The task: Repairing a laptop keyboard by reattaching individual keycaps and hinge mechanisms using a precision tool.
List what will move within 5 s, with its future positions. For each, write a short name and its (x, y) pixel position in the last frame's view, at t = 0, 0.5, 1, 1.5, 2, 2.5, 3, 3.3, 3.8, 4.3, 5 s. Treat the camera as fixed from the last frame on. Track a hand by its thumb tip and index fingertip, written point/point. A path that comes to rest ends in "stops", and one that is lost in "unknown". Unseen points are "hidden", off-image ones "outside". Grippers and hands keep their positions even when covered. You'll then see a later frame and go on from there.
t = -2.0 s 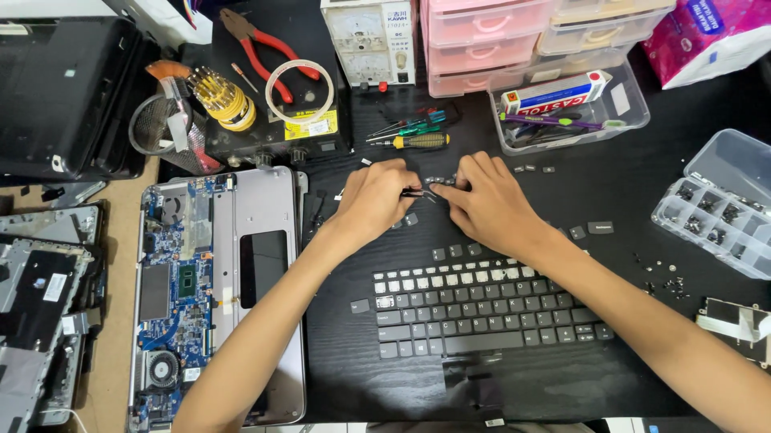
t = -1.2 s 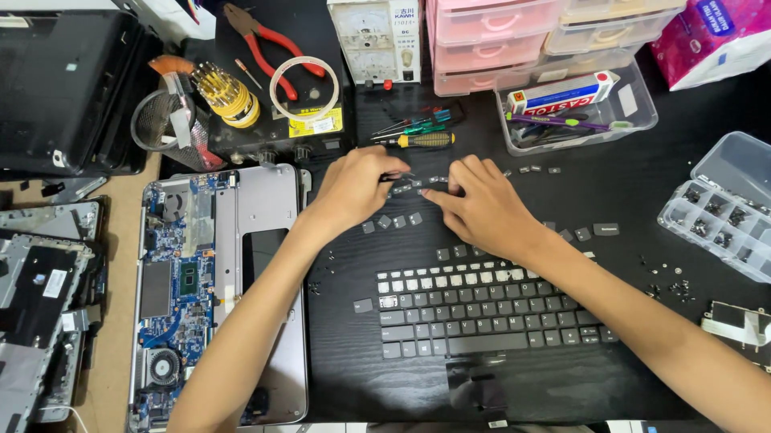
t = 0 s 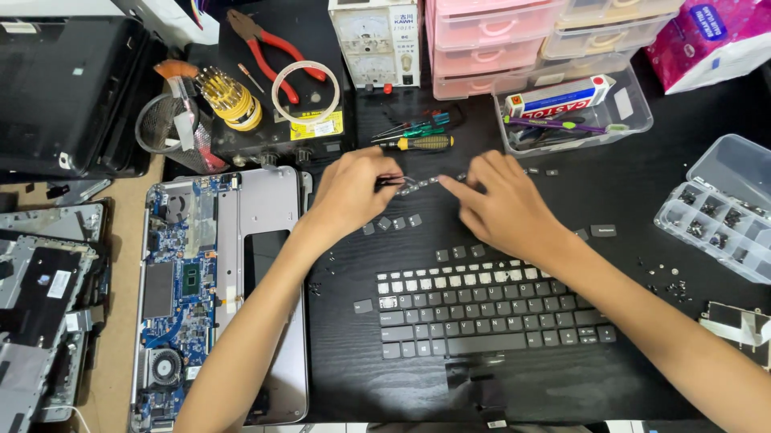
black precision tweezers: (393, 179) (428, 260) (417, 215) (431, 219) (450, 249) (440, 222) (464, 245) (452, 215) (447, 203) (495, 225) (466, 211)
left hand: (393, 185)/(395, 184) (431, 263)/(431, 251) (423, 219)/(428, 215) (433, 227)/(433, 211) (464, 259)/(465, 235) (431, 224)/(447, 213) (471, 247)/(470, 238) (454, 222)/(456, 212) (470, 208)/(472, 207) (488, 232)/(497, 223) (469, 215)/(467, 208)
right hand: (464, 198)/(446, 186) (514, 365)/(496, 354) (542, 297)/(529, 293) (538, 299)/(525, 295) stops

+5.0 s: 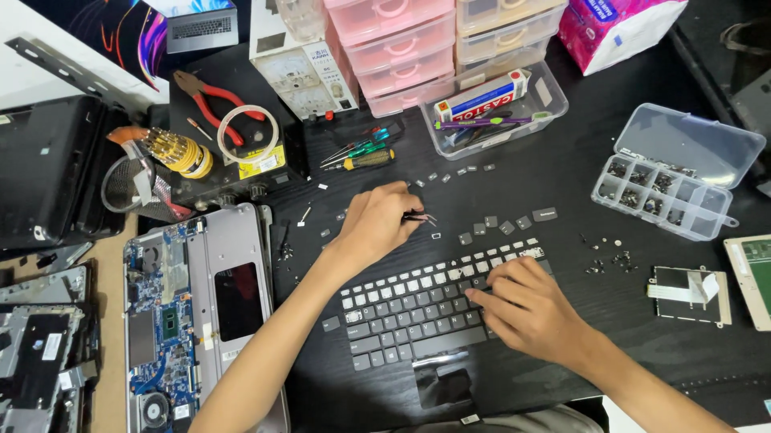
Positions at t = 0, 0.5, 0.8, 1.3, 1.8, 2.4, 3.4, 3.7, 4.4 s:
black precision tweezers: (417, 216) (464, 244) (434, 211) (434, 212) (456, 221) (438, 203) (441, 209) (472, 219) (445, 200)
left hand: (421, 220)/(417, 213) (456, 250)/(456, 236) (438, 218)/(439, 206) (440, 216)/(438, 203) (450, 227)/(456, 219) (445, 210)/(437, 203) (426, 213)/(443, 208) (474, 225)/(478, 203) (446, 206)/(445, 197)

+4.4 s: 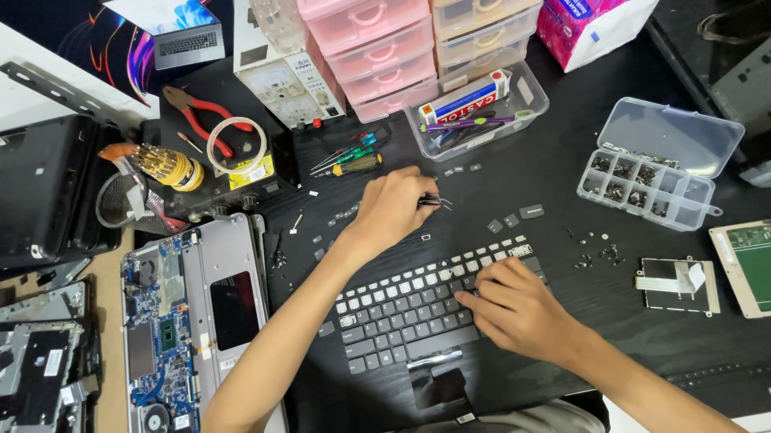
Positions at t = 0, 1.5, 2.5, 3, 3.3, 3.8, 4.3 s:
black precision tweezers: (432, 201) (341, 387) (330, 391) (333, 391) (330, 392) stops
gray backspace keycap: (531, 212) hidden hidden (532, 211) (498, 195) (476, 183) hidden
small square gray keycap: (511, 220) hidden (460, 188) (468, 194) (468, 194) (468, 194) (455, 189)
left hand: (434, 207)/(432, 198) (347, 354)/(355, 347) (330, 354)/(340, 349) (331, 352)/(343, 350) (330, 353)/(340, 351) stops
right hand: (470, 298)/(459, 295) (468, 193)/(462, 184) (465, 192)/(463, 179) (544, 211)/(536, 201) (506, 193)/(504, 188) (476, 203)/(475, 189) (456, 192)/(448, 184)

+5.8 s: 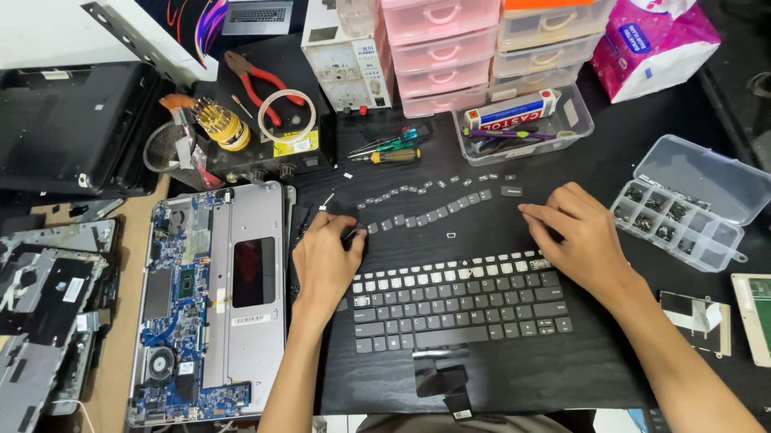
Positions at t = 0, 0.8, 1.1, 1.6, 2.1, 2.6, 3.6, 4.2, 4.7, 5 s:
black precision tweezers: (351, 233) (321, 255) (322, 320) (332, 311) (325, 298) (326, 270) (324, 271) (330, 256) (329, 256) (327, 306)
gray tab keycap: (342, 304) (342, 304) (342, 304) (341, 305) (336, 295) (334, 272) (345, 252) stops
left hand: (361, 233)/(353, 223) (336, 248)/(335, 235) (329, 330)/(333, 300) (335, 313)/(335, 299) (334, 306)/(332, 298) (329, 279)/(332, 272) (334, 273)/(332, 264) (334, 259)/(338, 252) (340, 260)/(337, 247) (335, 311)/(338, 297)
right hand: (527, 210)/(521, 207) (529, 209)/(522, 208) (482, 251)/(469, 248) (381, 305)/(377, 298) (386, 301)/(390, 304) (387, 301)/(393, 305) (387, 299)/(389, 301) (388, 298)/(396, 302) (389, 297)/(395, 301) (376, 311)/(375, 294)

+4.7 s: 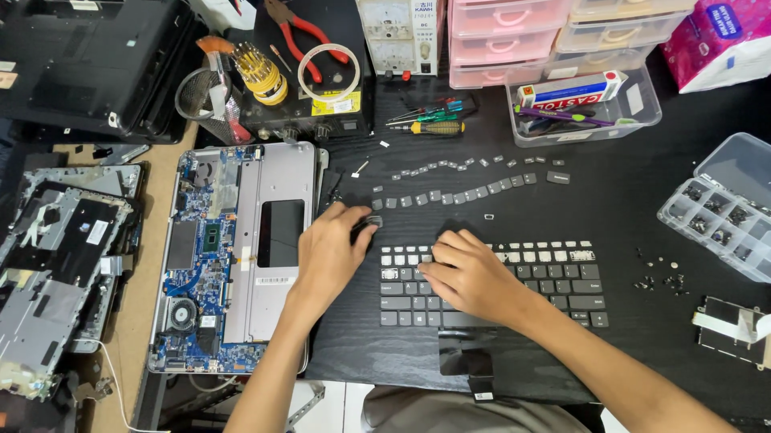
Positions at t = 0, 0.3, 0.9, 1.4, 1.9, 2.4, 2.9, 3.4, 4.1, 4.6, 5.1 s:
black precision tweezers: (361, 224) (360, 274) (374, 284) (368, 285) (376, 287) hidden hidden hidden hidden hidden hidden
left hand: (373, 229)/(370, 216) (367, 280)/(371, 266) (367, 288)/(374, 279) (362, 297)/(384, 270) (366, 283)/(381, 275) (383, 281)/(389, 275) (384, 282)/(389, 275) (382, 284)/(388, 279) (383, 277)/(383, 280) (384, 286)/(390, 276) (383, 278)/(386, 278)
right hand: (424, 271)/(429, 276) (410, 284)/(410, 267) (415, 278)/(411, 267) (416, 278)/(412, 268) (414, 281)/(412, 269) (414, 280)/(414, 269) (410, 272)/(428, 279) (413, 271)/(426, 280) (414, 269)/(425, 277) stops

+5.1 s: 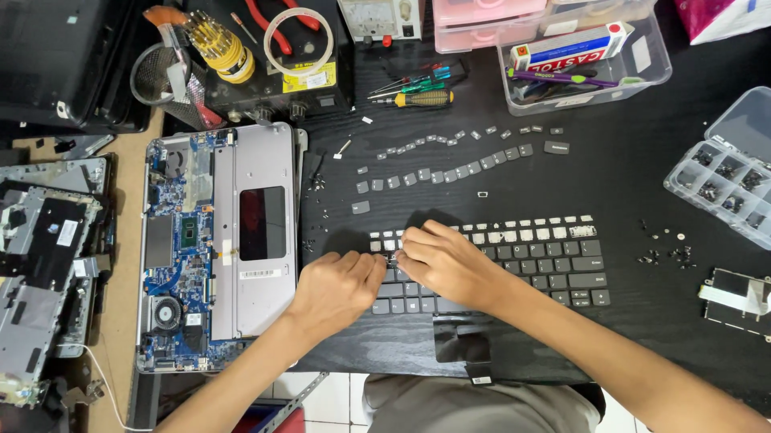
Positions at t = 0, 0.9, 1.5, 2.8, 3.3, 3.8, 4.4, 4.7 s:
black precision tweezers: hidden hidden (380, 263) (392, 259) (396, 261) (394, 263) (349, 242) (359, 201)
left hand: (369, 268)/(372, 267) (354, 272)/(366, 267) (393, 269)/(387, 249) (396, 266)/(392, 259) (389, 267)/(392, 260) (392, 275)/(393, 265) (382, 241)/(379, 238) (376, 208)/(377, 207)
right hand: (400, 258)/(408, 263) (401, 264)/(401, 261) (403, 263)/(405, 256) (411, 261)/(421, 265) (411, 264)/(424, 267) (411, 263)/(417, 262) stops

